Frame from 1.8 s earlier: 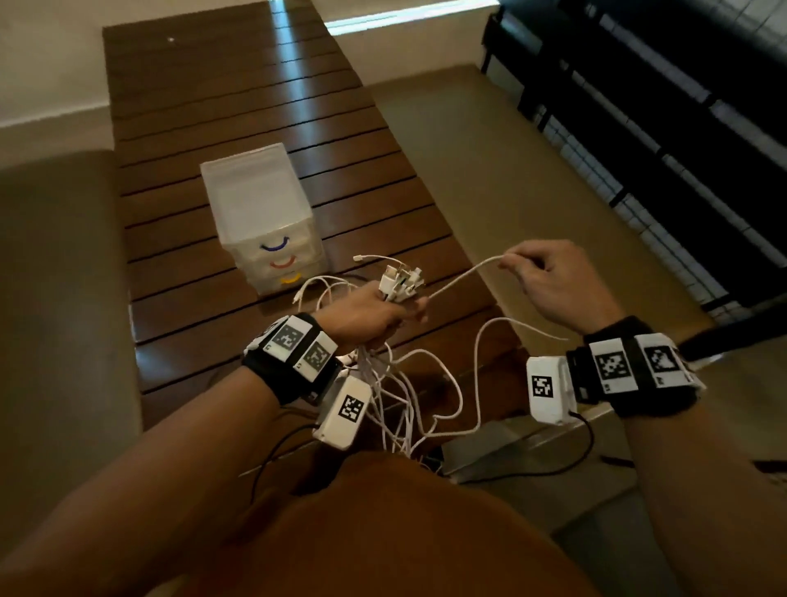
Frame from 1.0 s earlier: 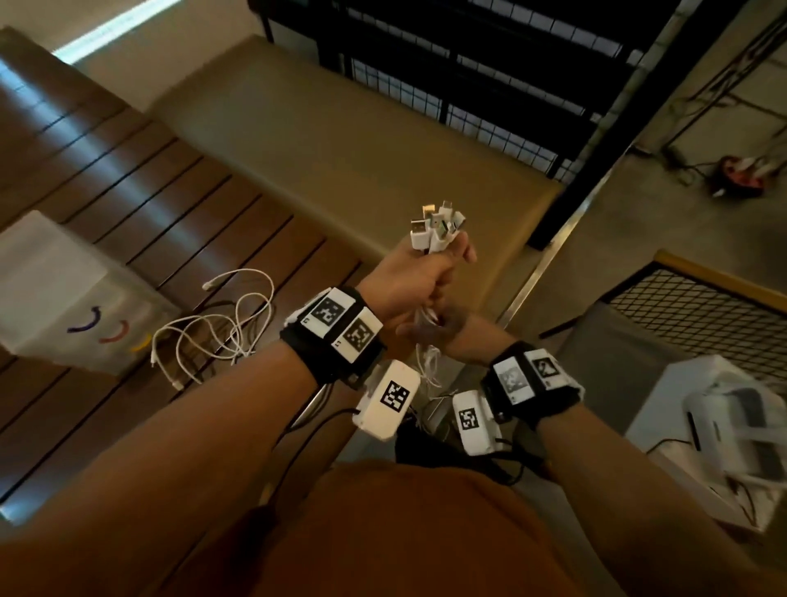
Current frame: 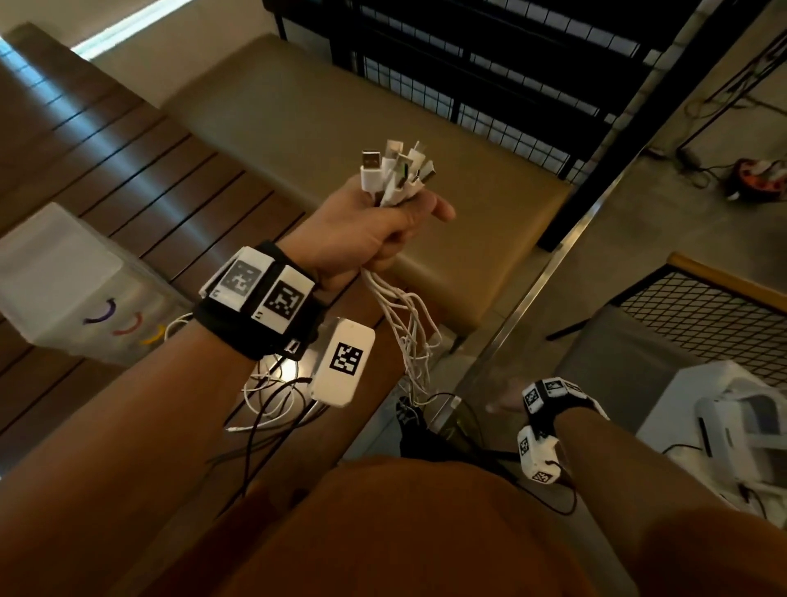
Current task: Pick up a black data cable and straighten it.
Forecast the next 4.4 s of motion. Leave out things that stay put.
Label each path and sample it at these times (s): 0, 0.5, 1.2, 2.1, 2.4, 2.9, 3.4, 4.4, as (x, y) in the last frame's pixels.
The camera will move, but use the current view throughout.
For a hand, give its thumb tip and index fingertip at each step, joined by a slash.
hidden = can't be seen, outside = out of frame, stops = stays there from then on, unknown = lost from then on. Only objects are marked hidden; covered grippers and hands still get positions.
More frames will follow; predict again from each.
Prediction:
bundle of white data cables: (393, 302) (410, 286) (336, 365) (220, 405) (238, 410) (233, 414) (213, 407) (126, 409)
black data cable: (261, 425) (261, 425) (261, 425) (261, 425) (305, 379) outside outside outside
left hand: (428, 199)/(445, 217) (426, 169)/(435, 211) (339, 295)/(351, 310) (203, 316)/(205, 332) (222, 317)/(227, 342) (213, 340)/(220, 342) (188, 343)/(180, 320) (28, 312)/(51, 351)
right hand: (499, 419)/(494, 391) (390, 324)/(408, 337) (326, 225)/(325, 255) (230, 319)/(239, 324) (358, 364)/(346, 360) (180, 278)/(171, 271) (149, 294)/(154, 317) (246, 343)/(251, 348)

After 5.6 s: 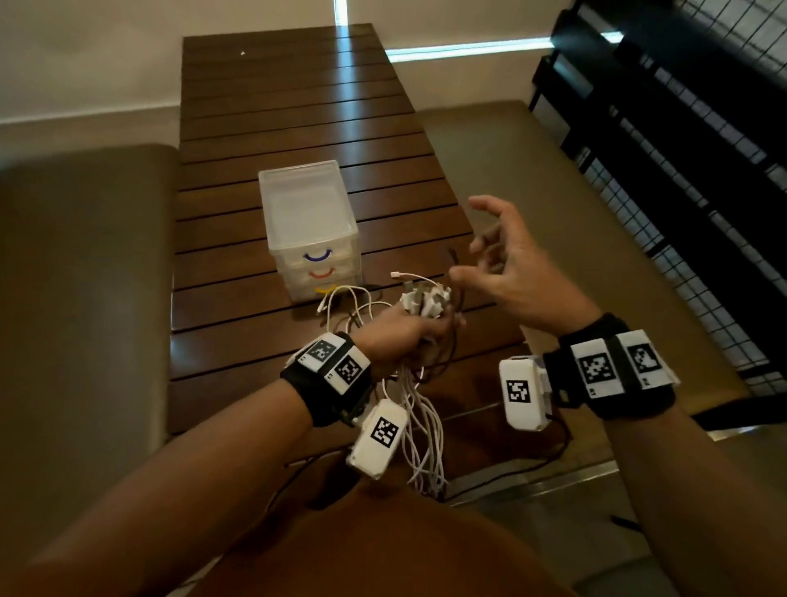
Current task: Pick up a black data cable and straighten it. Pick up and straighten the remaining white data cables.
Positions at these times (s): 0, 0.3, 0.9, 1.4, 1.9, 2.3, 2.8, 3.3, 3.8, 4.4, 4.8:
bundle of white data cables: (414, 394) (419, 393) (388, 384) (385, 392) (425, 395) (468, 423) (514, 441) (528, 451) (525, 425) (525, 425) (555, 435)
black data cable: (453, 308) (400, 238) (539, 302) (498, 247) (583, 269) (684, 324) (690, 443) (626, 429) (606, 413) (716, 474) (712, 509)
left hand: (453, 321)/(458, 323) (455, 297)/(468, 292) (416, 303)/(410, 310) (408, 292)/(403, 308) (452, 300)/(463, 291) (520, 353)/(527, 359) (572, 392)/(578, 395) (580, 409)/(587, 411) (557, 335)/(564, 346) (574, 348)/(572, 357) (624, 396)/(622, 374)
right hand: (448, 267)/(467, 203) (438, 316)/(438, 335) (537, 297)/(513, 274) (508, 249)/(496, 263) (587, 294)/(571, 296) (698, 348)/(666, 349) (762, 438)/(772, 405) (596, 366)/(582, 384) (539, 405)/(525, 421) (565, 409)/(556, 420) (611, 403)/(595, 411)

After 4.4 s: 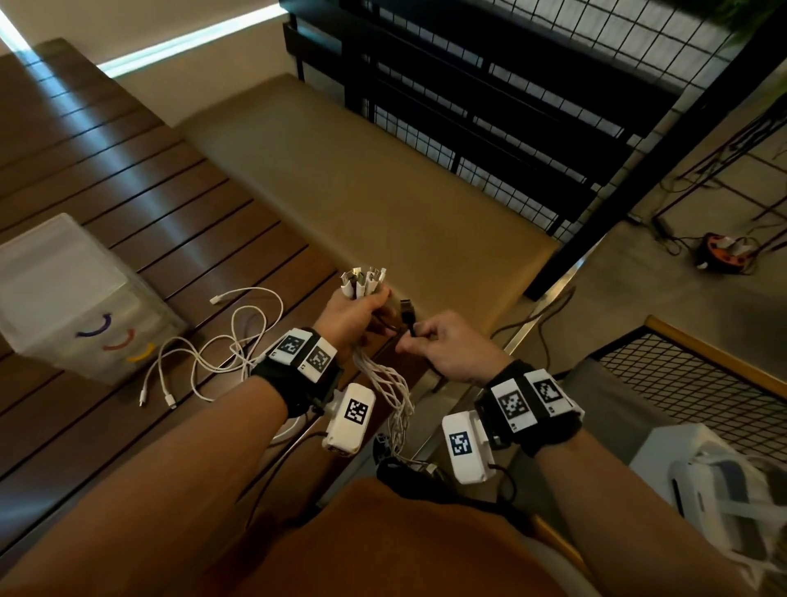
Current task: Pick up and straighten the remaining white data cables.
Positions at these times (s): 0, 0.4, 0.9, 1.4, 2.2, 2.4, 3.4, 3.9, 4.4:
bundle of white data cables: (381, 372) (400, 367) (443, 357) (471, 353) (424, 338) (425, 347) (438, 371) (416, 370) (425, 344)
black data cable: (492, 332) (507, 357) (497, 376) (482, 366) (478, 378) (486, 392) (496, 372) (459, 371) (477, 395)
left hand: (388, 286)/(390, 294) (432, 305)/(426, 288) (475, 279)/(469, 301) (495, 272)/(485, 284) (435, 233)/(453, 255) (449, 256)/(458, 275) (468, 302)/(470, 322) (449, 307)/(441, 314) (418, 231)/(425, 254)
right hand: (397, 342)/(395, 355) (433, 315)/(425, 328) (533, 345)/(529, 347) (461, 382)/(454, 368) (481, 383)/(484, 385) (508, 398)/(495, 393) (501, 342)/(505, 343) (508, 360)/(501, 360) (468, 425)/(450, 391)

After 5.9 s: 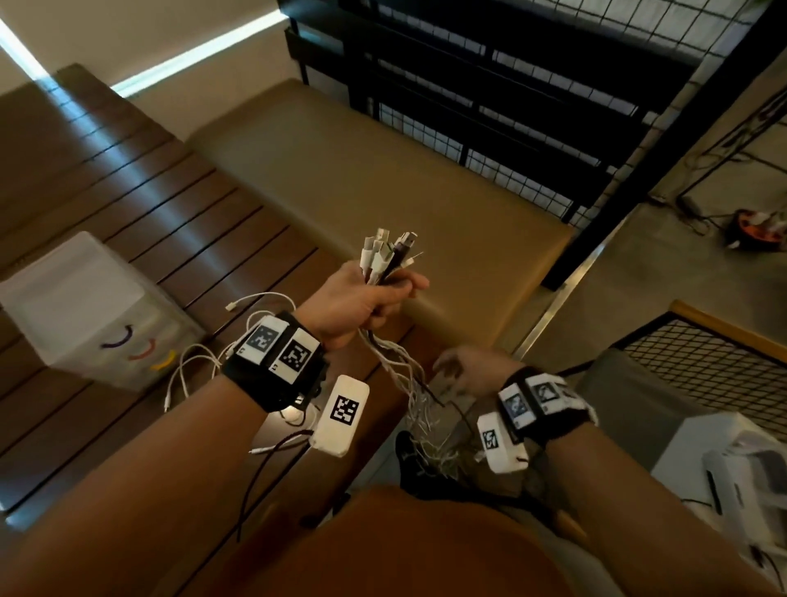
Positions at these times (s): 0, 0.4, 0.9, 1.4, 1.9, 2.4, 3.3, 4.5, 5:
bundle of white data cables: (393, 354) (340, 373) (269, 396) (235, 440) (208, 481) (212, 486) (211, 445) (228, 425) (228, 418)
white data cable: (194, 363) (194, 363) (194, 363) (219, 370) (244, 376) (226, 377) (250, 399) (252, 288) (295, 312)
left hand: (406, 286)/(421, 288) (339, 312)/(332, 308) (242, 334)/(250, 339) (207, 388)/(183, 365) (129, 426)/(154, 426) (127, 432)/(149, 437) (175, 370)/(180, 377) (199, 319)/(211, 335) (205, 322)/(211, 329)
right hand: (450, 392)/(435, 376) (259, 272)/(271, 297) (123, 311)/(173, 340) (77, 373)/(120, 404) (248, 388)/(244, 378) (200, 387)/(183, 384) (171, 406)/(172, 401) (155, 262)/(164, 279) (269, 271)/(215, 275)

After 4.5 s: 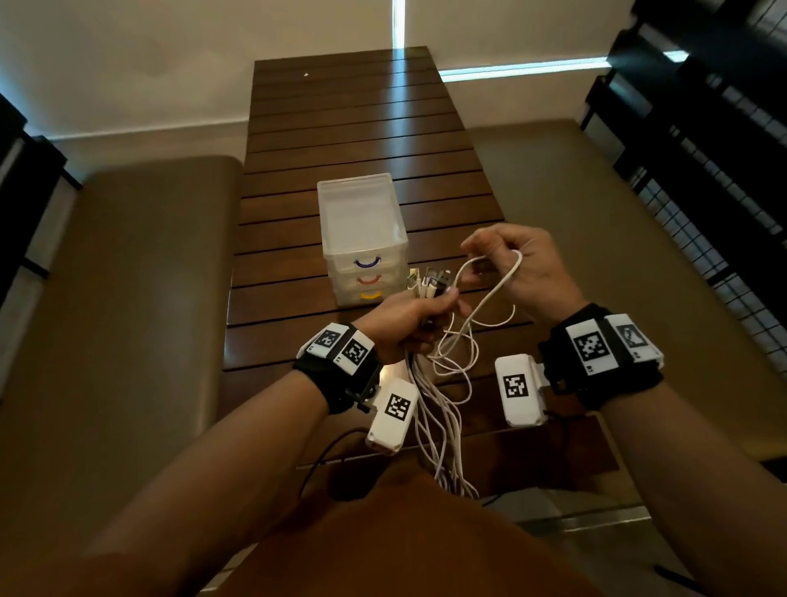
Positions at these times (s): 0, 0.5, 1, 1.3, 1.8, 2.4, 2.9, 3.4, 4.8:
bundle of white data cables: (427, 388) (425, 381) (398, 404) (406, 402) (406, 403) (403, 406) (425, 406) (574, 432) (695, 466)
white data cable: (492, 289) (513, 332) (539, 251) (482, 404) (541, 260) (551, 269) (533, 295) (669, 479) (724, 513)
left hand: (456, 291)/(463, 311) (458, 296)/(457, 304) (433, 317)/(427, 331) (440, 318)/(436, 329) (436, 320)/(432, 333) (437, 323)/(433, 334) (478, 332)/(476, 341) (673, 385)/(669, 407) outside/(778, 430)
right hand: (471, 233)/(461, 248) (544, 291)/(502, 268) (580, 209)/(559, 222) (491, 289)/(482, 245) (556, 246)/(545, 247) (569, 241)/(549, 250) (531, 314)/(532, 335) (670, 442)/(715, 422) (732, 542)/(716, 545)

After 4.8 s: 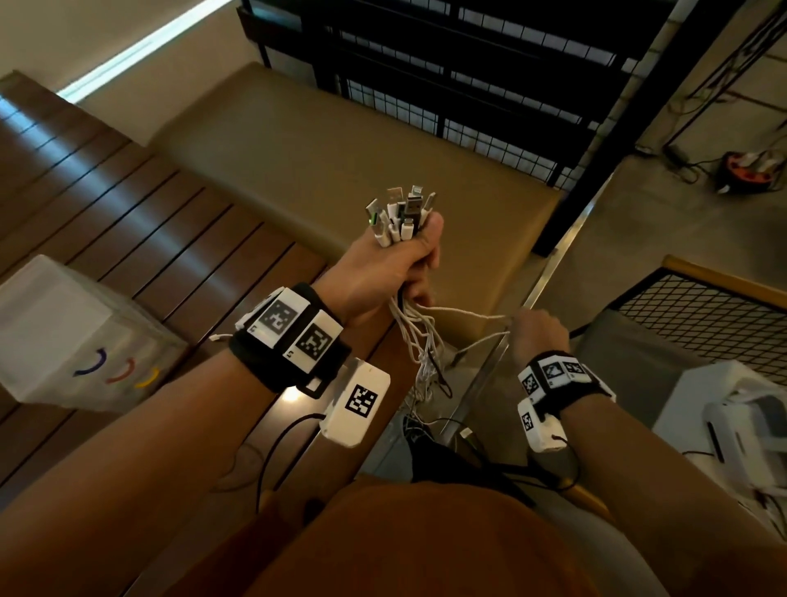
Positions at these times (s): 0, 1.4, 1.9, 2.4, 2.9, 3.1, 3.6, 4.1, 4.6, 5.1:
bundle of white data cables: (416, 330) (396, 357) (311, 412) (240, 474) (189, 480) (203, 475) (212, 471) (223, 426) (363, 366) (430, 345)
white data cable: (221, 337) (221, 337) (221, 337) (221, 337) (221, 395) (175, 403) (176, 456) (273, 378) (442, 318) (478, 326)
left hand: (441, 221)/(435, 262) (396, 271)/(380, 295) (295, 358)/(299, 359) (205, 399)/(200, 386) (96, 418)/(124, 417) (105, 410)/(130, 419) (163, 399)/(161, 399) (140, 315)/(156, 370) (364, 249)/(390, 264) (450, 239)/(464, 261)
right hand: (522, 322)/(520, 331) (467, 391)/(460, 374) (195, 339)/(244, 357) (92, 396)/(107, 404) (241, 347)/(243, 354) (185, 330)/(186, 355) (178, 434)/(188, 450) (317, 352)/(350, 361) (479, 327)/(476, 322) (468, 355)/(452, 291)

